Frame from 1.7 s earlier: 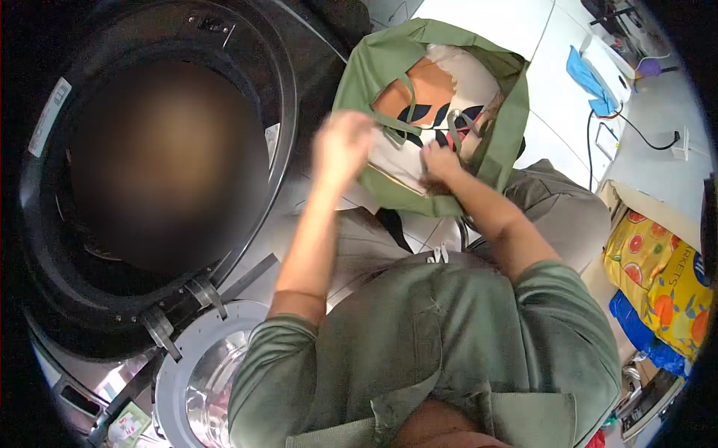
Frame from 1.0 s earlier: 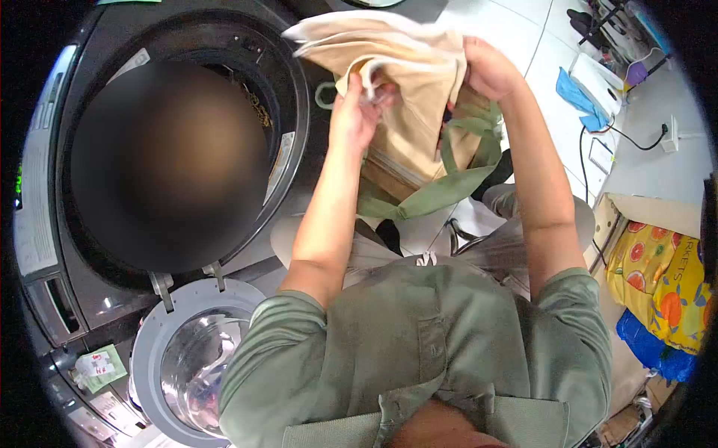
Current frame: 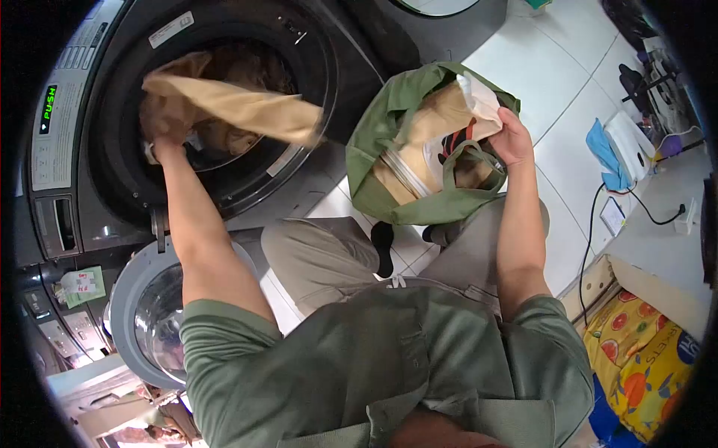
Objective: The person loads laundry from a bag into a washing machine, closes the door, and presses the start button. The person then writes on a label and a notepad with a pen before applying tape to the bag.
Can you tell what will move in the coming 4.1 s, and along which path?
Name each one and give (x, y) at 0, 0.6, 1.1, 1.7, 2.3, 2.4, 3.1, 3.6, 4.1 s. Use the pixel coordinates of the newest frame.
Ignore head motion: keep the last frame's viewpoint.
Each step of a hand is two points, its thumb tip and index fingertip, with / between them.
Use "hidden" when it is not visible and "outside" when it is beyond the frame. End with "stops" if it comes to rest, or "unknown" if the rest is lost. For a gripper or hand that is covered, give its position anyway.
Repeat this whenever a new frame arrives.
cream cloth with orange and navy print: (462, 125) (259, 108) hidden hidden hidden hidden hidden hidden hidden
beige cloth with white trim: (219, 106) (227, 151) hidden hidden hidden hidden hidden hidden hidden
beige cloth with white trim: (417, 151) (417, 151) (427, 146) (248, 113) (203, 131) (203, 131) hidden hidden hidden
beige cloth with white trim: hidden hidden hidden (287, 150) (443, 140) (436, 147) (229, 126) hidden hidden
beige cloth with white trim: hidden hidden hidden hidden hidden hidden (423, 142) (208, 134) hidden
beige cloth with white trim: hidden hidden hidden hidden hidden hidden hidden (429, 134) (259, 151)
left hand: (170, 101)/(172, 91) (163, 108)/(171, 95) (289, 114)/(283, 104) (313, 102)/(299, 86) (254, 113)/(255, 103) (314, 131)/(313, 117) (171, 121)/(194, 99) (132, 136)/(143, 127) (245, 109)/(233, 68)
right hand: (499, 106)/(487, 103) (428, 142)/(426, 142) (425, 180)/(426, 180) (197, 105)/(194, 119) (417, 183)/(422, 182) (408, 158)/(415, 161) (408, 177)/(412, 179) (431, 168)/(438, 174) (340, 37)/(351, 45)

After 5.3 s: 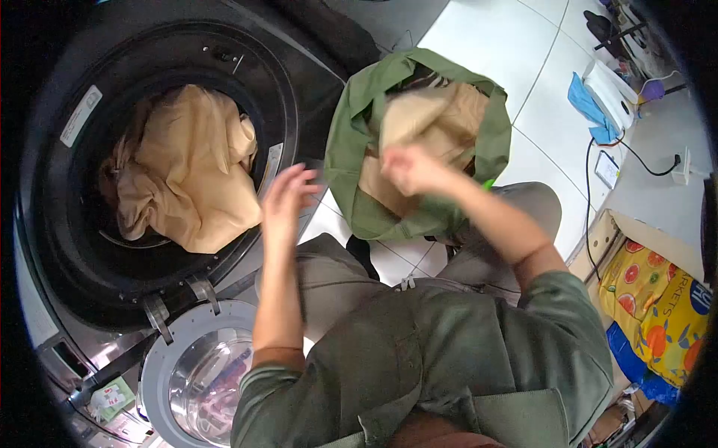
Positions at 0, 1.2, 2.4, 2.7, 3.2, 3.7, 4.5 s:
large beige cloth: (424, 132) (273, 135) (171, 197) (171, 197) (171, 197) hidden hidden
large beige cloth: hidden hidden (346, 256) (304, 294) (110, 325) (146, 188) (171, 158)
dark leaf-print sheet: hidden hidden (437, 112) (437, 112) (437, 112) (437, 112) (423, 161)
left hand: (301, 184)/(292, 165) (197, 193)/(198, 172) (371, 210)/(363, 196) (263, 198)/(276, 190) (201, 204)/(181, 192) (174, 139)/(151, 144) (200, 144)/(179, 143)
right hand: (395, 172)/(394, 172) (427, 97)/(402, 107) (354, 230)/(355, 212) (382, 196)/(387, 143) (147, 279)/(134, 268) (330, 148)/(331, 139) (463, 128)/(478, 119)

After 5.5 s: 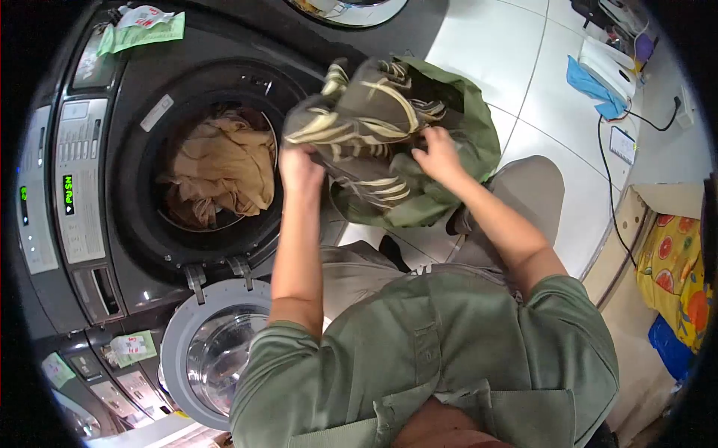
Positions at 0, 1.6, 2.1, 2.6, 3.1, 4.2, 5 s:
dark leaf-print sheet: (365, 134) (369, 133) (399, 137) (372, 145) (349, 148) (224, 149) (215, 142)
white towel: hidden hidden hidden hidden hidden (311, 171) (434, 148)
left hand: (305, 138)/(306, 116) (222, 181)/(229, 167) (261, 182)/(253, 180) (363, 193)/(352, 165) (196, 171)/(202, 158) (224, 162)/(211, 160) (248, 158)/(238, 148)
right hand: (416, 149)/(426, 132) (550, 20)/(542, 17) (550, 56)/(540, 58) (297, 159)/(278, 170) (505, 115)/(517, 105) (221, 157)/(228, 154) (459, 121)/(466, 112)

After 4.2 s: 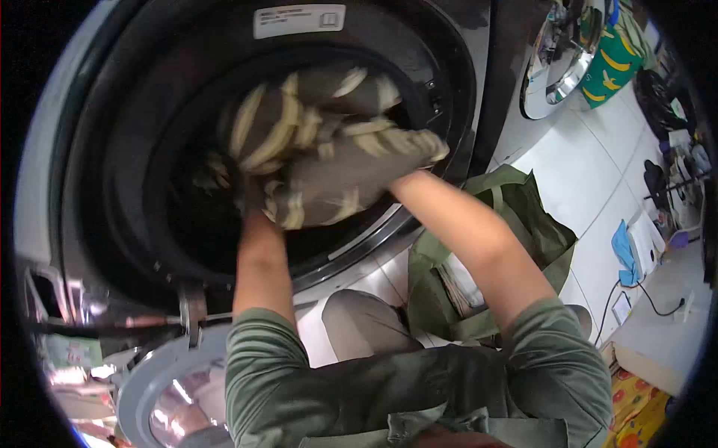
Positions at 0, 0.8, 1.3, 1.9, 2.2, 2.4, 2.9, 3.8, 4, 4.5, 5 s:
green fabric laundry bag: (494, 252) (494, 252) (494, 252) (494, 252) (494, 252) (494, 252) (494, 252) (494, 252) (494, 252) (485, 258) (558, 236)
dark leaf-print sheet: (320, 146) (314, 131) (260, 127) stops
white towel: (462, 280) (495, 253) (493, 271) (297, 199) (276, 143) (258, 150) (272, 150) (330, 171) stops
cream towel: hidden hidden (534, 269) (490, 269) (486, 261) (484, 262) (533, 244) (267, 152) (266, 140) (258, 157) (248, 180)
left hand: (289, 150)/(271, 134) (351, 183)/(346, 161) (477, 281)/(463, 273) (296, 119)/(246, 113) (265, 114)/(236, 97) (253, 112)/(232, 100) (226, 128)/(210, 124) (246, 128)/(216, 110) (245, 110)/(222, 95) (241, 122)/(205, 119) (321, 175)/(262, 151)
right hand: (328, 166)/(329, 160) (526, 238)/(533, 231) (463, 336)/(463, 328) (499, 245)/(502, 241) (525, 242)/(531, 238) (519, 248)/(530, 242) (539, 261)/(532, 244) (416, 266)/(410, 230) (451, 262)/(453, 238) (565, 223)/(570, 220) (633, 259)/(644, 260)

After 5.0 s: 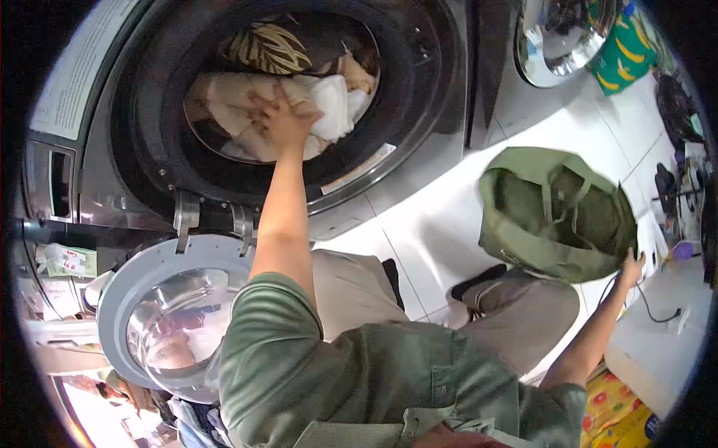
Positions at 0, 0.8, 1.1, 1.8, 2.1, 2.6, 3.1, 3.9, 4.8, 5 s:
green fabric laundry bag: (558, 215) (557, 212) (557, 211) (573, 214) stops
round washing machine door: (177, 319) (177, 319) (177, 319) (193, 315) (212, 337) (305, 364) (299, 121) (287, 107) stops
cream towel: (252, 110) (253, 111) (262, 120) (261, 145) (261, 145) (261, 145) hidden hidden hidden hidden
left hand: (318, 111)/(268, 86) (305, 126)/(276, 114) (316, 136)/(306, 142) (99, 280)/(97, 284) (102, 312)/(100, 321) unknown
right hand: (631, 248)/(643, 253) (518, 211)/(535, 190) (516, 213)/(530, 198) (488, 243)/(498, 221) (453, 306)/(459, 292) outside (483, 44)/(481, 47) unknown

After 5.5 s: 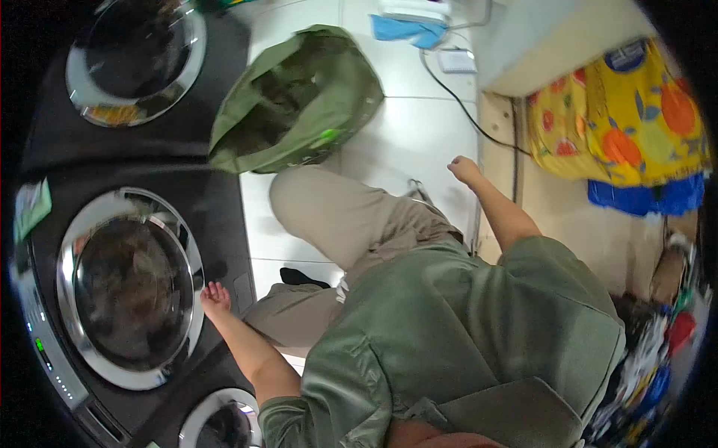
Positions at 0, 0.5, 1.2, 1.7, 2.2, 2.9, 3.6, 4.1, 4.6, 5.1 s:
purple pen: hidden hidden hidden (67, 174) (100, 135) (65, 184) (43, 193) (46, 207) (47, 202) (35, 190)
green paper slip: (31, 207) (31, 207) (31, 207) (31, 207) (31, 207) (33, 218) hidden (30, 233) stops
left hand: (202, 291)/(206, 289) (191, 238)/(196, 233) (186, 279)/(189, 272) (114, 263)/(105, 266) unknown
right hand: (447, 169)/(452, 166) (499, 167)/(497, 171) unknown

